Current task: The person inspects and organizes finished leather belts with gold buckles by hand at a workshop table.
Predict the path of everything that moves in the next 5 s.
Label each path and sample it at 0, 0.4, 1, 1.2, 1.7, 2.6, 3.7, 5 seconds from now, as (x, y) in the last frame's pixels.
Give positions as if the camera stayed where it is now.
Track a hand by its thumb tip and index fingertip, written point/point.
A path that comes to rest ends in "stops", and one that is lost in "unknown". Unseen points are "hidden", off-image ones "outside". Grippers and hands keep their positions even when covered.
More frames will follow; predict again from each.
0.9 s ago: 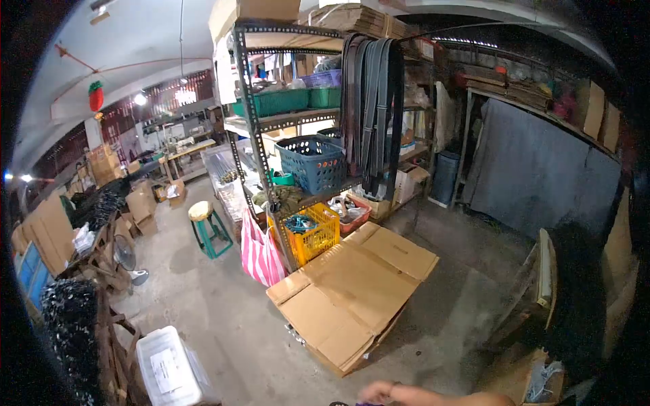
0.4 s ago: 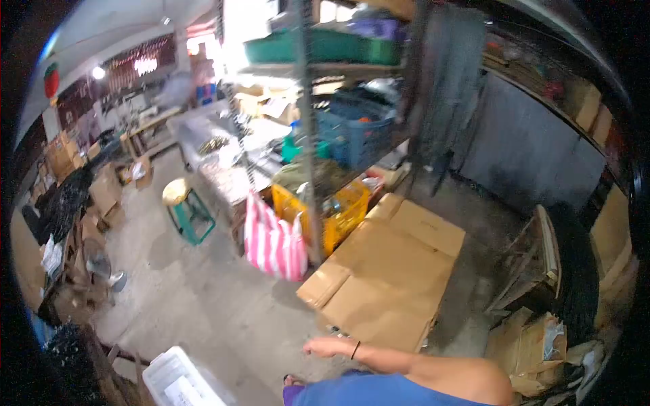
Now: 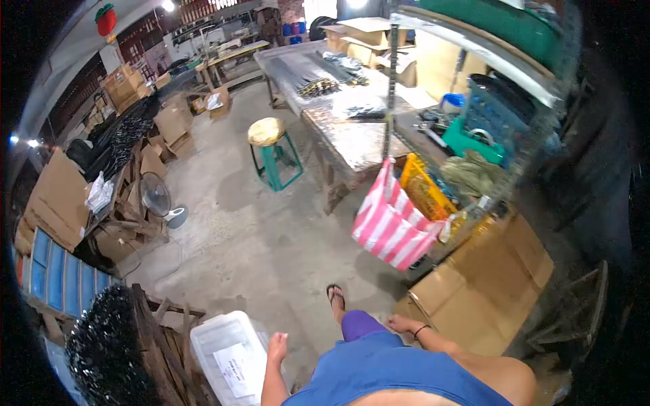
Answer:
black leather belt with gold buckle: hidden hidden hidden hidden hidden (326, 62) (295, 60) (299, 66)
small black plastic hang tag: hidden hidden hidden hidden hidden hidden (314, 101) (296, 83)
left hand: (287, 335)/(285, 339) (262, 295)/(259, 305) (236, 194)/(234, 200) (236, 157)/(234, 162) (245, 156)/(244, 160) (343, 81)/(347, 78) (291, 73)/(292, 74) (294, 88)/(295, 86)
right hand: (387, 325)/(386, 325) (336, 236)/(340, 237) (313, 112)/(314, 112) (331, 111)/(334, 111) (345, 110)/(357, 109) (345, 118)/(347, 126) (313, 100)/(317, 101) (297, 91)/(303, 88)

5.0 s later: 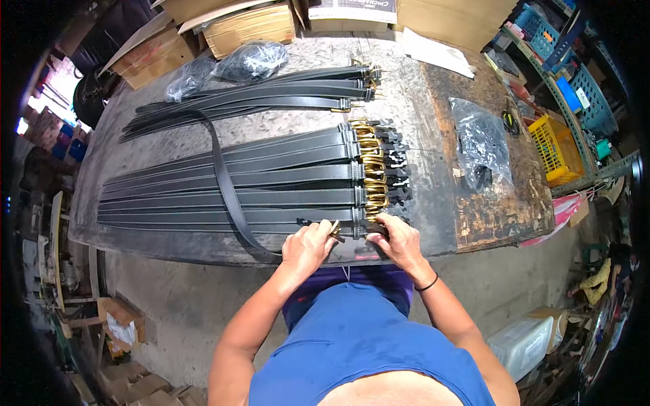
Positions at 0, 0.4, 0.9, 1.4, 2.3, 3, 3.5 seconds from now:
black leather belt with gold buckle: (221, 173) (222, 174) (221, 173) (215, 184) (224, 188) (216, 185) (201, 181)
small black plastic hang tag: (305, 221) (304, 213) (304, 198) (330, 152) (345, 227) (335, 228) hidden
left hand: (336, 238)/(324, 231) (339, 235)/(323, 222) (338, 219)/(321, 208) (317, 245)/(298, 236) (333, 239)/(330, 229) (332, 234)/(328, 227) (351, 265)/(345, 247)
right hand: (371, 238)/(379, 216) (370, 237)/(376, 217) (376, 200)/(380, 187) (347, 157)/(343, 150) (349, 227)/(349, 224) (339, 235)/(341, 230) (371, 213)/(361, 225)

